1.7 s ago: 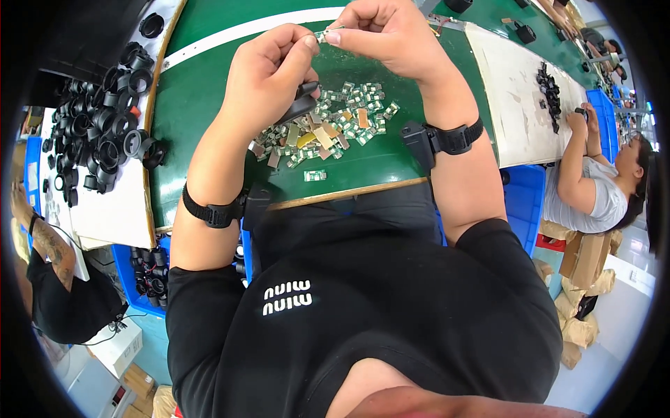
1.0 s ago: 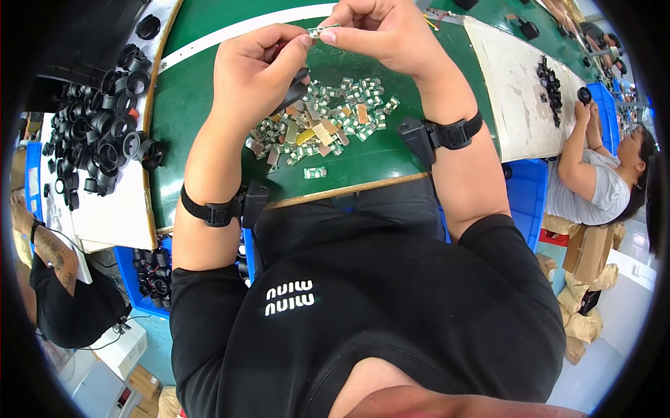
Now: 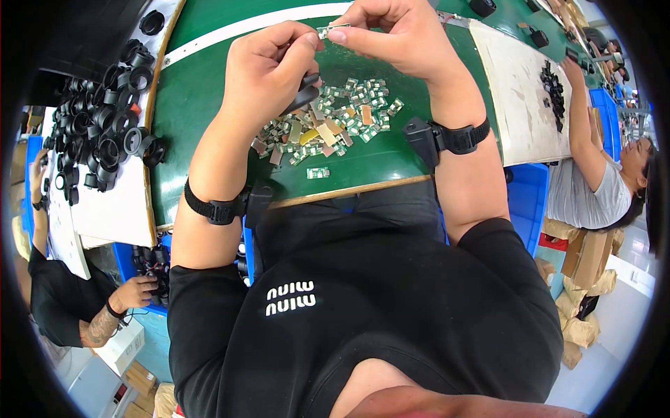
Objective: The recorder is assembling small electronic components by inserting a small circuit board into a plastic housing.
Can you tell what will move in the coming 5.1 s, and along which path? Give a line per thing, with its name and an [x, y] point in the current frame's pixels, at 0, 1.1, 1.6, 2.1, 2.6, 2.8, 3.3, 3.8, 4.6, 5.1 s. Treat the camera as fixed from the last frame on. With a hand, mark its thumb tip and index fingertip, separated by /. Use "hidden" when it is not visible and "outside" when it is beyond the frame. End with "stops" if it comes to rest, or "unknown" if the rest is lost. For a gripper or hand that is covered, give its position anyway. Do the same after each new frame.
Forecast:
black cylindrical plastic housing: [304, 94] [282, 58] [317, 14] outside outside outside stops
small circuit board: [329, 30] [325, 28] [327, 32] [306, 3] outside outside stops
black lamp module with red wire: hidden hidden hidden hidden hidden hidden hidden hidden outside [275, 22]
black cylindrical plastic housing: hidden hidden hidden hidden hidden hidden hidden hidden outside [299, 12]
left hand: [311, 38]/[319, 45] [307, 33]/[305, 39] [311, 44]/[312, 40] [286, 15]/[295, 17] outside [311, 160]/[316, 165] [169, 266]/[157, 278] [191, 259]/[179, 267] outside [246, 6]/[280, 12]
right hand: [335, 34]/[338, 38] [328, 34]/[334, 32] [324, 40]/[324, 43] [306, 26]/outside outside outside [533, 172]/[541, 177] [516, 170]/[521, 165] outside [300, 42]/outside

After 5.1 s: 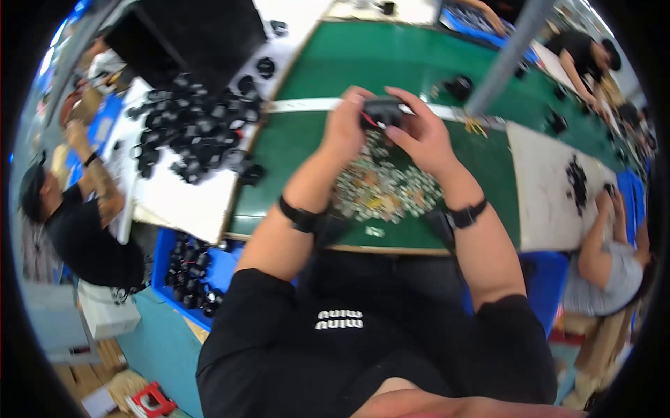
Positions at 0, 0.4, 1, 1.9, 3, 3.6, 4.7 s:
black lamp module with red wire: [371, 112] [366, 119] [368, 114] [366, 134] hidden hidden hidden
black cylindrical plastic housing: [389, 111] [388, 122] [389, 121] [380, 147] [391, 160] hidden [423, 80]
small circuit board: hidden hidden hidden [408, 114] [408, 133] [407, 129] [397, 71]
left hand: [354, 94]/[374, 105] [351, 99]/[380, 107] [383, 111]/[382, 87] [358, 93]/[363, 95] [393, 132]/[392, 133] [404, 139]/[401, 138] [369, 85]/[353, 72]
right hand: [387, 134]/[389, 93] [386, 141]/[387, 99] [382, 135]/[389, 106] [406, 119]/[408, 116] [408, 130]/[414, 133] [419, 134]/[425, 139] [427, 92]/[432, 63]

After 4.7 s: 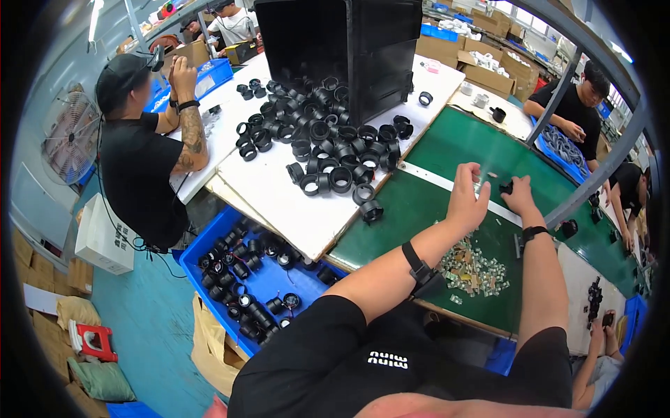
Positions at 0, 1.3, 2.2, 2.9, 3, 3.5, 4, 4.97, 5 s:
black cylindrical plastic housing: [508, 188] [541, 218] stops
small circuit board: [492, 175] [518, 204] stops
black lamp module with red wire: hidden hidden [317, 293] [482, 202] [484, 207] [488, 210] [490, 216] [483, 225] [484, 226]
black cylindrical plastic housing: hidden hidden [572, 241] [504, 205] [500, 215] [501, 216] [501, 221] [494, 230] [494, 230]
left hand: [486, 184]/[478, 169] [364, 314]/[354, 309] [314, 303]/[332, 275] [477, 183]/[490, 201] [485, 187]/[490, 209] [486, 195]/[486, 200] [494, 236]/[510, 180] [487, 205]/[509, 187] [488, 206]/[509, 187]
right hand: [504, 198]/[514, 175] [505, 356]/[497, 357] [567, 248]/[574, 228] [511, 215]/[510, 193] [503, 226]/[505, 201] [496, 230]/[511, 202] [489, 234]/[504, 205] [483, 245]/[493, 214] [483, 246]/[493, 214]

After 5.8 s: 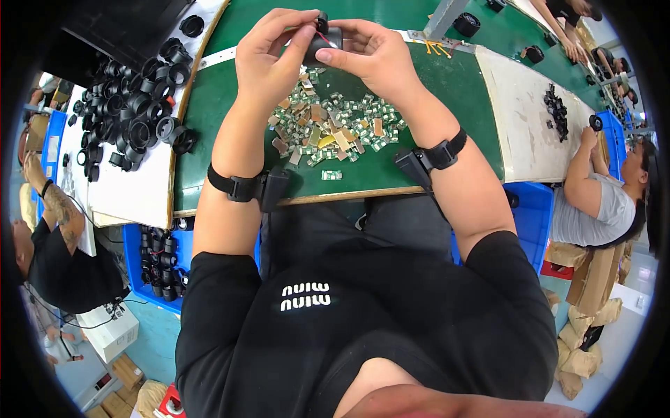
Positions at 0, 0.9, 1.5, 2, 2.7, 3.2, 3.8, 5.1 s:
black lamp module with red wire: [308, 45] [310, 47] [295, 41] [287, 64] hidden hidden hidden hidden
black cylindrical plastic housing: [327, 43] [330, 46] [315, 42] [304, 63] [301, 63] [322, 85] [311, 61] [300, 60]
left hand: [302, 25]/[318, 16] [313, 49]/[330, 25] [305, 25]/[304, 16] [270, 18]/[283, 8] [330, 44]/[330, 44] [335, 47]/[333, 49] [339, 52]/[336, 52] [334, 46]/[331, 47]
right hand: [321, 57]/[325, 29] [337, 36]/[327, 31] [334, 37]/[321, 25] [325, 65]/[332, 58] [349, 31]/[349, 37] [350, 39]/[361, 48] [351, 43]/[360, 51] [347, 39]/[360, 52]

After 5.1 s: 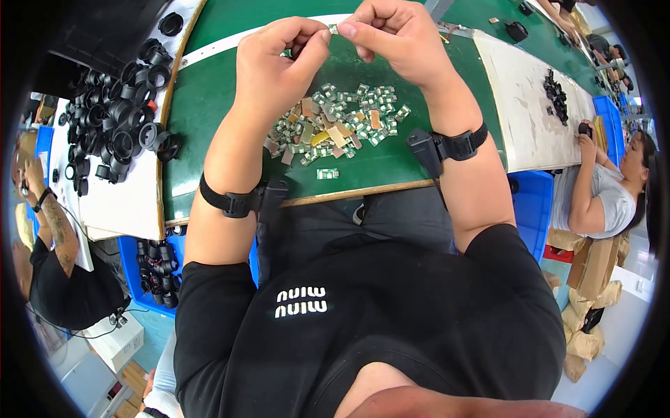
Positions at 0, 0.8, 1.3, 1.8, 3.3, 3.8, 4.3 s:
black cylindrical plastic housing: [287, 52] [295, 34] [295, 109] outside outside stops
small circuit board: [335, 28] [353, 2] hidden hidden outside stops
black lamp module with red wire: hidden hidden hidden hidden [237, 56] [286, 27] [291, 28]
left hand: [324, 35]/[320, 35] [340, 15]/[335, 25] [274, 87]/[264, 71] [218, 264]/[210, 261] [206, 49]/[262, 33] [259, 11]/outside [266, 21]/[300, 8]
right hand: [338, 26]/[353, 40] [376, 10]/[358, 3] [353, 37]/[318, 30] outside [562, 153]/[559, 149] [515, 174]/[514, 169] [427, 19]/outside

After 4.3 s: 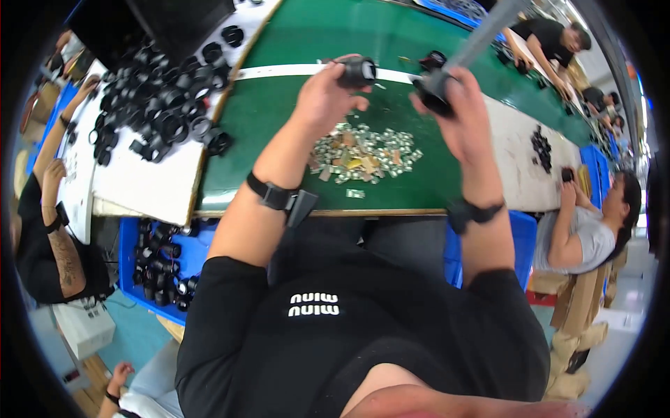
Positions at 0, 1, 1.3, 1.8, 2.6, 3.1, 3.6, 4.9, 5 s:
black lamp module with red wire: [357, 73] [355, 79] [326, 100] [351, 100] hidden hidden hidden hidden hidden
black cylindrical plastic housing: [434, 92] [375, 83] [343, 102] [358, 112] [352, 108] [364, 135] [362, 65] [464, 74] [464, 74]
small circuit board: hidden hidden hidden [436, 83] [430, 102] [427, 103] [310, 55] [413, 61] [413, 61]
black lamp module with red wire: hidden hidden hidden hidden hidden hidden hidden [265, 224] [289, 152]
black cylindrical plastic housing: hidden hidden hidden hidden hidden hidden hidden [500, 249] [526, 227]
left hand: [342, 62]/[366, 59] [357, 71]/[360, 52] [310, 55]/[322, 49] [353, 66]/[350, 66] [375, 104]/[375, 101] [378, 105]/[377, 105] [334, 76]/[320, 65] [240, 242]/[281, 184] [274, 146]/[315, 111]
right hand: [456, 89]/[447, 71] [370, 106]/[375, 73] [365, 105]/[368, 96] [391, 82]/[392, 78] [394, 103]/[398, 108] [389, 109]/[391, 110] [372, 60]/[370, 48] [512, 233]/[512, 233] [532, 220]/[529, 216]

